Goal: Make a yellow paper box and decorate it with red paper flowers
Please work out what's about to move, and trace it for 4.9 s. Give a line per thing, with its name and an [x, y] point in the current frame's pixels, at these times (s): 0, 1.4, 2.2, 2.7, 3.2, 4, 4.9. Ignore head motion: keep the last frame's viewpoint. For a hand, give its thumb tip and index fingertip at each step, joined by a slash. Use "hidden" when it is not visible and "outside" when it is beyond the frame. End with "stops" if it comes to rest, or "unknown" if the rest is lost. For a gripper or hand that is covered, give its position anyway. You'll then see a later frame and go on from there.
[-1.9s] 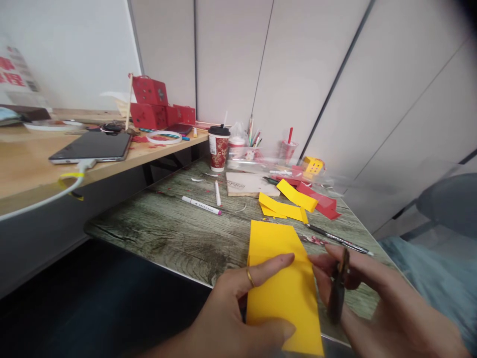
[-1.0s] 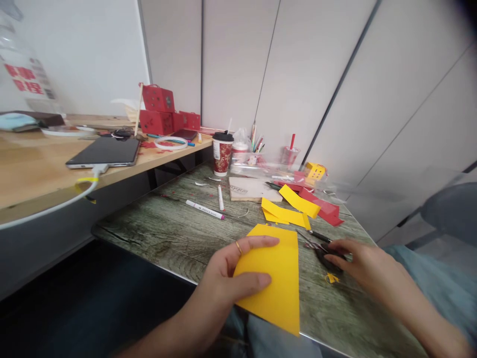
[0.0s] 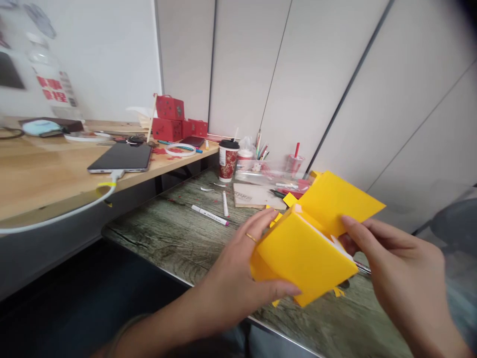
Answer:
yellow paper box: [313, 242] [286, 279] [283, 265] [281, 266] [282, 263] [277, 258] [276, 259]
white tape backing strip: hidden [287, 306] [285, 294] [284, 288] [280, 289] hidden hidden
left hand: [296, 286]/[275, 210] [283, 319]/[278, 297] [278, 304]/[271, 290] [282, 305]/[275, 267] [277, 299]/[276, 284] [274, 290]/[271, 284] [272, 287]/[271, 281]

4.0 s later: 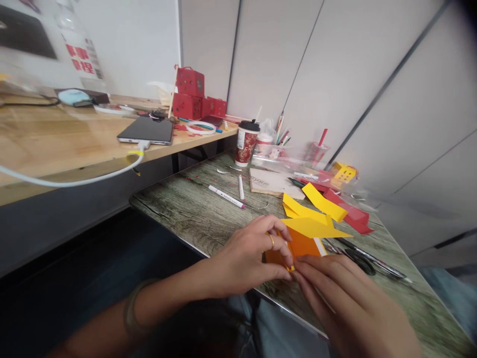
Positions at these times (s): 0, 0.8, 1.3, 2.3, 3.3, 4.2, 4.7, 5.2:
yellow paper box: [300, 246] [299, 246] [299, 244] [297, 242] [290, 231] [289, 236] stops
left hand: [294, 275]/[292, 269] [292, 272]/[292, 266] [281, 262]/[280, 257] [278, 264]/[279, 255] [279, 244]/[284, 224] [278, 246]/[273, 236] [273, 240]/[276, 237] [271, 241]/[279, 241]
right hand: [305, 279]/[293, 270] [302, 270]/[293, 268] [396, 253]/[393, 247] [304, 270]/[299, 264] [303, 253]/[295, 248] [296, 246]/[293, 242] [289, 241]/[289, 240] [289, 243]/[288, 241]

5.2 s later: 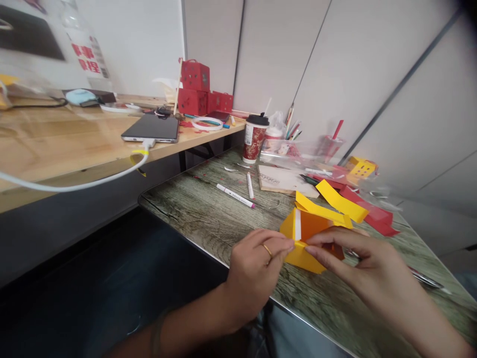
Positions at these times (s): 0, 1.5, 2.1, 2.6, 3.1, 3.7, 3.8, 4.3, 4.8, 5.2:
yellow paper box: [312, 241] [326, 243] [322, 241] [328, 235] [311, 223] [325, 246] [328, 247] [333, 246] stops
left hand: [288, 246]/[298, 247] [307, 265]/[318, 246] [297, 247]/[316, 249] [295, 252]/[300, 245] [296, 246]/[304, 247] [303, 253]/[306, 255] [304, 257]/[309, 258] [306, 253]/[314, 256] [308, 258]/[316, 255] [305, 257]/[315, 253]
right hand: [309, 249]/[307, 246] [318, 265]/[318, 258] [319, 266]/[323, 249] [315, 260]/[311, 249] [307, 244]/[308, 246] [311, 254]/[298, 248] [314, 256]/[308, 256] [319, 262]/[317, 259] [326, 262]/[318, 259] [327, 259]/[319, 258]

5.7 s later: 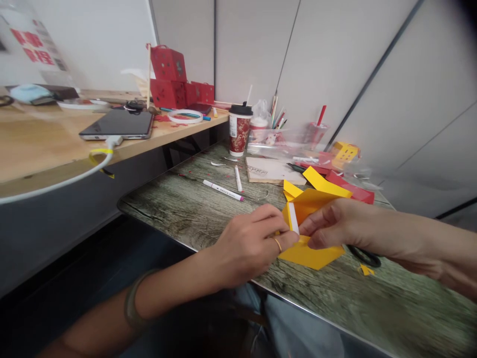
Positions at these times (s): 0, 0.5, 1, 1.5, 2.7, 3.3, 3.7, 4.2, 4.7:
yellow paper box: [313, 229] [317, 233] [367, 288] [341, 239] [335, 248] [332, 241] [337, 241] [329, 240] [331, 235]
left hand: [292, 243]/[298, 239] [284, 240]/[284, 238] [362, 335]/[346, 252] [321, 258]/[362, 260] [314, 279]/[328, 251] [322, 283]/[327, 268] [321, 269]/[325, 264] [323, 279]/[321, 265] [313, 266]/[323, 257]
right hand: [304, 241]/[299, 243] [333, 226]/[313, 221] [385, 273]/[378, 253] [426, 301]/[415, 278] [356, 291]/[334, 282] [346, 282]/[331, 265] [343, 280]/[341, 275] [336, 281]/[333, 268] [336, 279]/[338, 280]

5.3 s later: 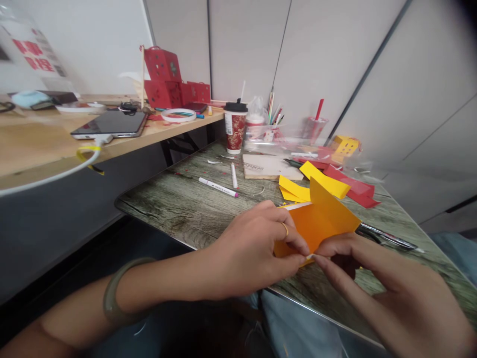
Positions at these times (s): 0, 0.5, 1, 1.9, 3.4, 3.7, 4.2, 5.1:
yellow paper box: [315, 224] [314, 224] [314, 223] [313, 222] [311, 220] [311, 220] [311, 219] [303, 220]
left hand: [308, 258]/[309, 255] [300, 256]/[306, 257] [303, 253]/[305, 256] [301, 255]/[304, 257] [303, 255]/[302, 259] [303, 254]/[302, 258] [298, 255]/[301, 260] [292, 249]/[300, 252]
right hand: [320, 266]/[322, 264] [320, 266]/[322, 267] [319, 263]/[319, 260] [319, 261]/[317, 258] [317, 261]/[316, 258] [317, 262]/[315, 259] [316, 259]/[315, 259] [307, 267]/[309, 252]

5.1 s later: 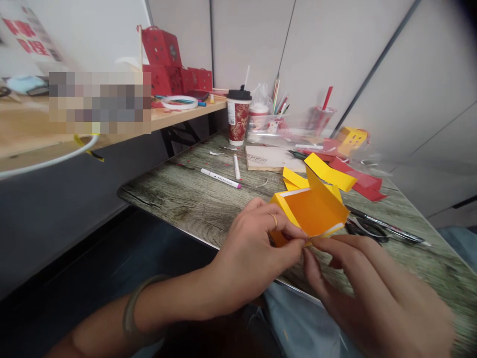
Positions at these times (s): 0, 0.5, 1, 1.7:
right hand: [313, 258]/[316, 243] [309, 247]/[312, 253] [347, 258]/[344, 253] [319, 241]/[321, 249]

